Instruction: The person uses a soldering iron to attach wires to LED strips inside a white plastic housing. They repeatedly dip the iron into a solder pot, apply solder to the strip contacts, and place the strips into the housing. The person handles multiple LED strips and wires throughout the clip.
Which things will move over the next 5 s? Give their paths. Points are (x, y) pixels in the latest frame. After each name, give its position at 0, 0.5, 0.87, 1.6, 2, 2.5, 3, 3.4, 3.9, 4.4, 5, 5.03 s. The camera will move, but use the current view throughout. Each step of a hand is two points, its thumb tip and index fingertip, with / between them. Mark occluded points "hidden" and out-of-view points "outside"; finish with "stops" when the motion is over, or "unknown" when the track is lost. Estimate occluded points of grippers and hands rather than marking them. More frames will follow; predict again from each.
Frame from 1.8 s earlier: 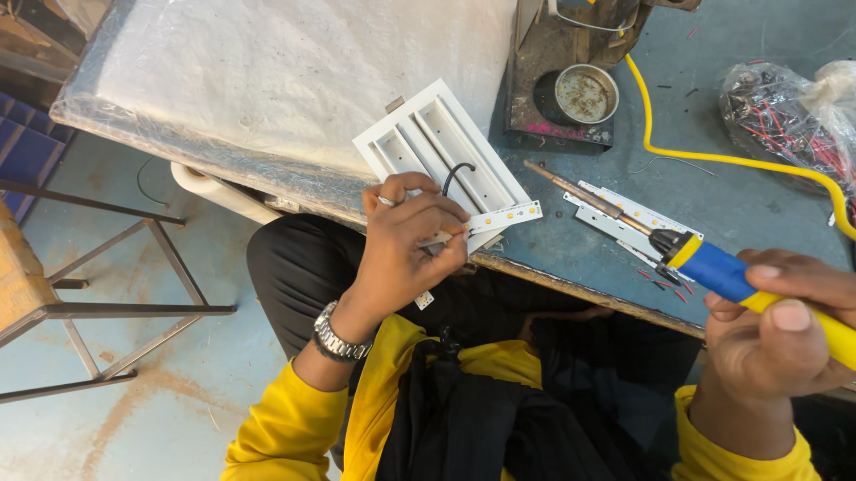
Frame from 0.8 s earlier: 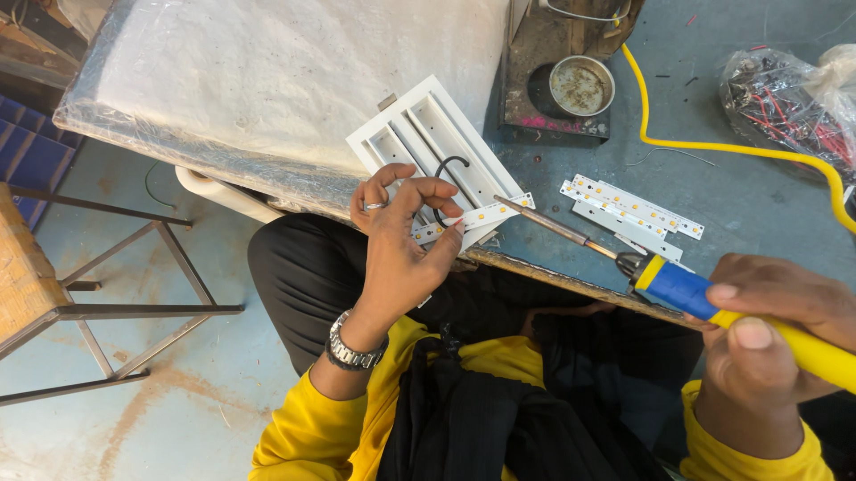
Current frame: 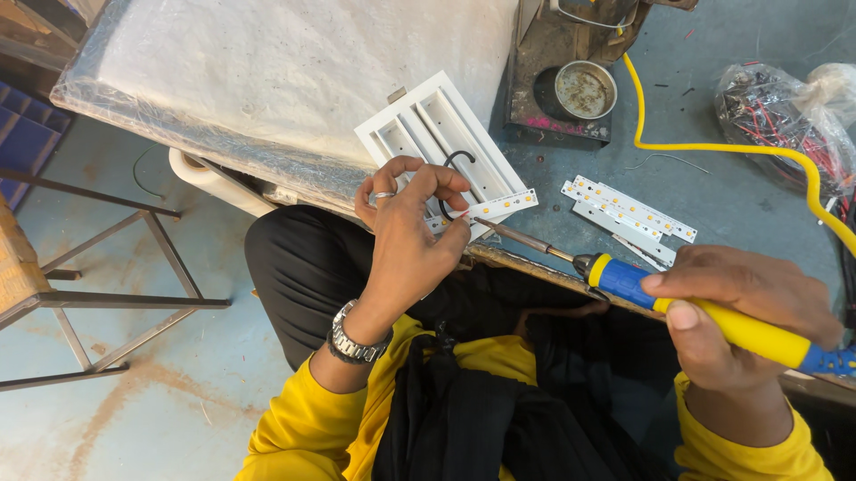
yellow and blue soldering iron: (649, 290) (641, 285) (654, 279) (641, 280) (682, 269) (660, 196) (628, 176) (646, 173) (665, 171) (632, 124) (621, 137) (624, 137)
white LED strip: (479, 212) (478, 213) (478, 214) (478, 215) (478, 214) (466, 219) (492, 197) (509, 215) (505, 211) (500, 227) (489, 200) (488, 200)
left hand: (461, 224)/(464, 189) (461, 220)/(462, 189) (461, 222)/(463, 189) (460, 222)/(464, 188) (461, 222)/(463, 188) (458, 221)/(457, 216) (479, 201)/(474, 186) (490, 217)/(496, 193) (495, 214)/(504, 190) (489, 222)/(494, 213) (472, 195)/(486, 173) (471, 197)/(486, 177)
right hand: (670, 295)/(664, 269) (660, 292)/(657, 268) (679, 284)/(674, 266) (664, 281)/(658, 260) (761, 290)/(743, 270) (622, 264)/(627, 249) (536, 233)/(604, 220) (555, 236)/(635, 213) (560, 225)/(652, 211) (525, 163)/(593, 131) (527, 165)/(580, 159) (532, 167)/(586, 163)

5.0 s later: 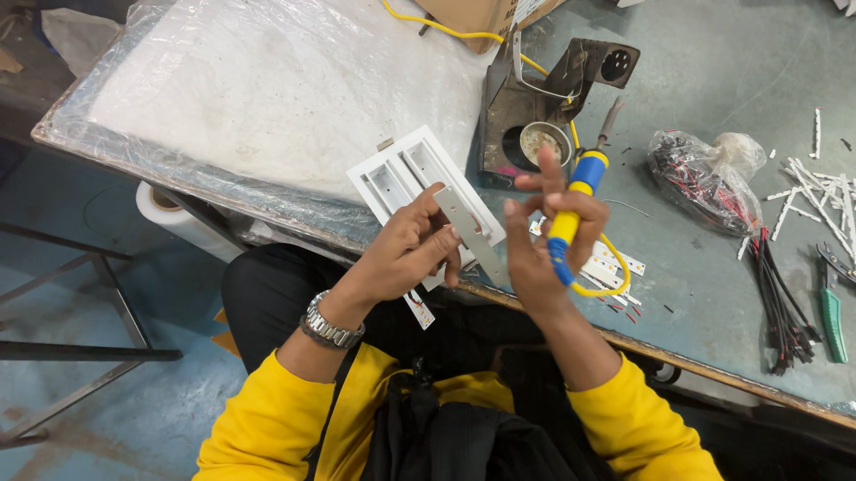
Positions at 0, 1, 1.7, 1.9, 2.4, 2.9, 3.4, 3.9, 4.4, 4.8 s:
yellow and blue soldering iron: (584, 180) (558, 226) (538, 214) (530, 214) (544, 215) (530, 204) (524, 206) (525, 211) stops
white LED strip: (471, 234) (466, 244) (451, 246) (453, 248) (458, 259) (452, 254) stops
left hand: (456, 230)/(468, 214) (457, 249)/(452, 244) (441, 250)/(444, 246) (442, 253)/(440, 252) (450, 260)/(443, 260) (444, 256)/(433, 257) (445, 257)/(439, 251) (448, 256)/(442, 249) (436, 259)/(436, 251) (437, 256)/(438, 246)
right hand: (508, 206)/(555, 201) (492, 258)/(534, 244) (483, 252)/(512, 239) (479, 262)/(506, 242) (490, 261)/(514, 243) (477, 243)/(497, 233) (476, 254)/(501, 231) (471, 262)/(492, 240) (467, 260)/(489, 243) (467, 255)/(495, 241)

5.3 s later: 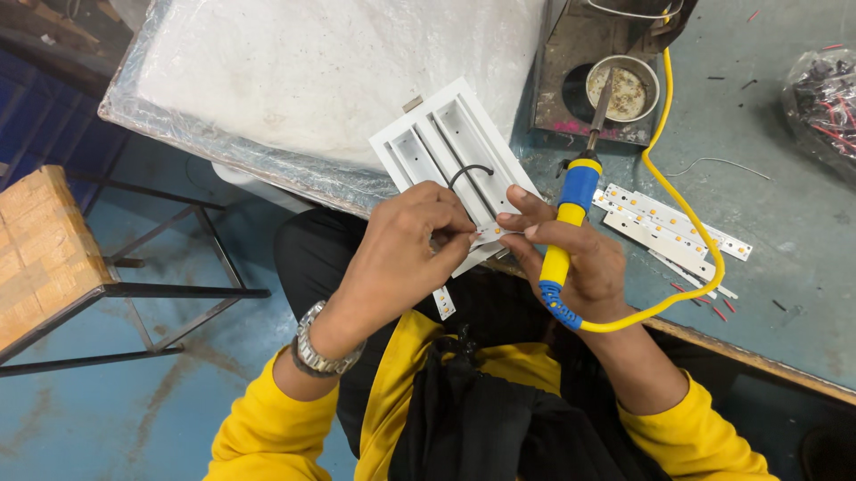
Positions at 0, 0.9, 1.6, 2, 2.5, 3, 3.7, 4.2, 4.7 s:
yellow and blue soldering iron: (578, 194) (706, 149) (720, 45) (760, 172) (673, 190) (651, 199) (644, 197) (766, 110) (726, 157)
white LED strip: (481, 235) (477, 237) (468, 247) (497, 239) (509, 238) (508, 238) (505, 236) (503, 235) (490, 237)
round metal flux tin: (622, 88) (622, 88) (611, 88) (599, 213) (560, 233) (550, 230) (546, 228) (653, 125) (640, 119)
left hand: (465, 237)/(469, 230) (464, 242)/(465, 232) (457, 248)/(448, 242) (493, 252)/(478, 238) (496, 253)/(486, 244) (487, 251)/(491, 238) (493, 249)/(495, 235) (494, 249)/(478, 243) (481, 253)/(473, 241)
right hand: (506, 239)/(536, 228) (585, 198)/(658, 172) (590, 115)/(677, 42) (577, 266)/(689, 205) (550, 276)/(611, 242) (542, 273)/(577, 257) (538, 268)/(566, 253) (615, 169)/(725, 107) (587, 209)/(665, 189)

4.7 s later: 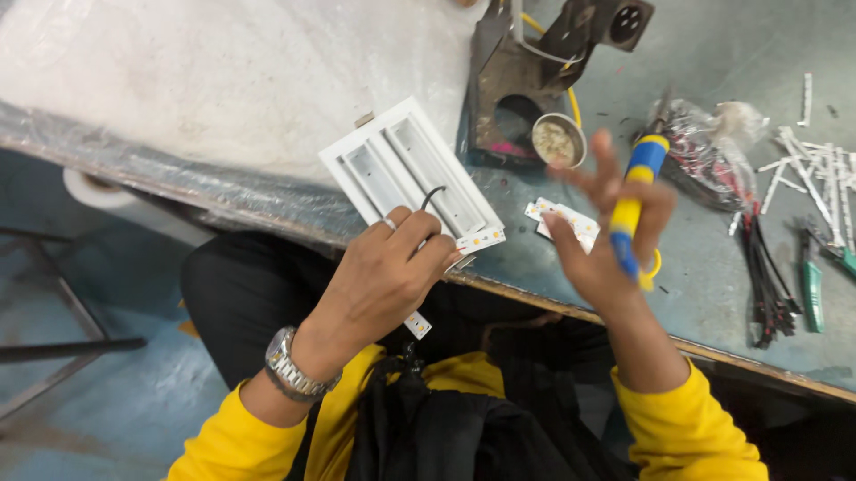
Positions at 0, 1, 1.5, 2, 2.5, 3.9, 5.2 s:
yellow and blue soldering iron: (642, 171) (536, 205) (535, 212) (537, 212) (532, 214) (640, 240) (759, 294)
white LED strip: (460, 246) (455, 250) (453, 252) (453, 253) (452, 251) (462, 249) (439, 251)
left hand: (452, 261)/(444, 250) (449, 259)/(443, 252) (445, 251)/(437, 244) (440, 261)/(430, 257) (439, 260)/(427, 256) (449, 256)/(434, 255) (438, 260)/(421, 253)
right hand: (536, 217)/(603, 196) (478, 253)/(510, 244) (483, 259)/(507, 254) (485, 258)/(513, 254) (484, 259)/(507, 257) (591, 302)/(601, 290) (805, 304)/(795, 302)

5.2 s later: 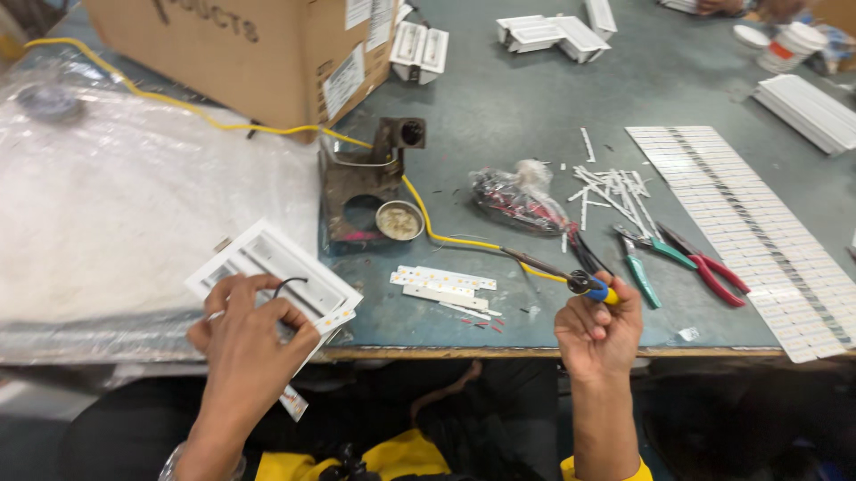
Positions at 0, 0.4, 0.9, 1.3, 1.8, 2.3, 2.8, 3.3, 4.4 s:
yellow and blue soldering iron: (586, 285) (597, 284) (543, 283) (524, 278) (527, 277) (527, 278) (523, 276) (539, 286) (454, 317)
right hand: (619, 282)/(607, 281) (635, 285)/(618, 280) (577, 283)/(560, 283) (553, 277)/(537, 277) (559, 277)/(544, 278) (557, 277)/(543, 278) (553, 274)/(540, 278) (584, 282)/(567, 292) (477, 308)/(464, 313)

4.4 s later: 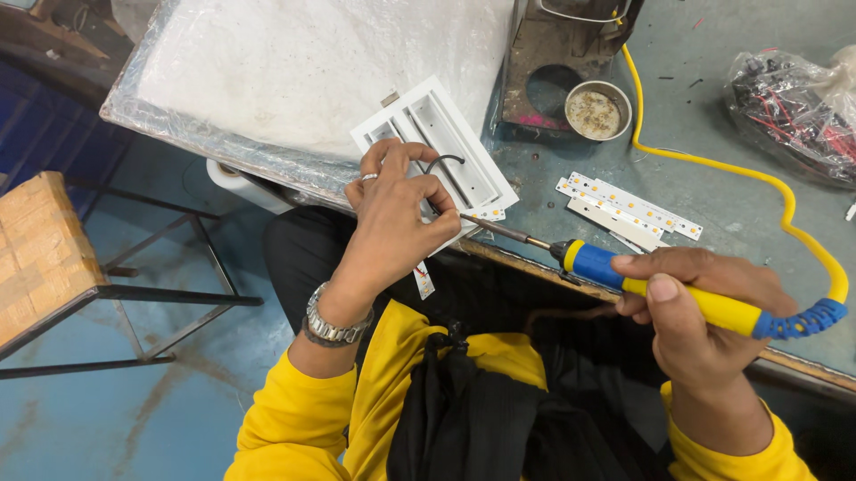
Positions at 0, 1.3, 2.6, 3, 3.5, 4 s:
yellow and blue soldering iron: (622, 274) (619, 286) (822, 183) (774, 21) (666, 5) (666, 5)
white LED strip: (461, 219) (454, 228) (442, 241) (428, 236) stops
white plastic light housing: (433, 160) (433, 160) (433, 160) (433, 160) (433, 160) (414, 158)
left hand: (449, 219)/(439, 219) (444, 229)/(434, 225) (410, 197)/(422, 160) (356, 195)/(358, 149) (348, 215)/(340, 185) (350, 230)/(365, 247)
right hand: (660, 271)/(635, 267) (629, 281)/(616, 280) outside/(854, 220) (854, 52)/(827, 43) (680, 112)/(690, 75) (494, 174)/(497, 168)

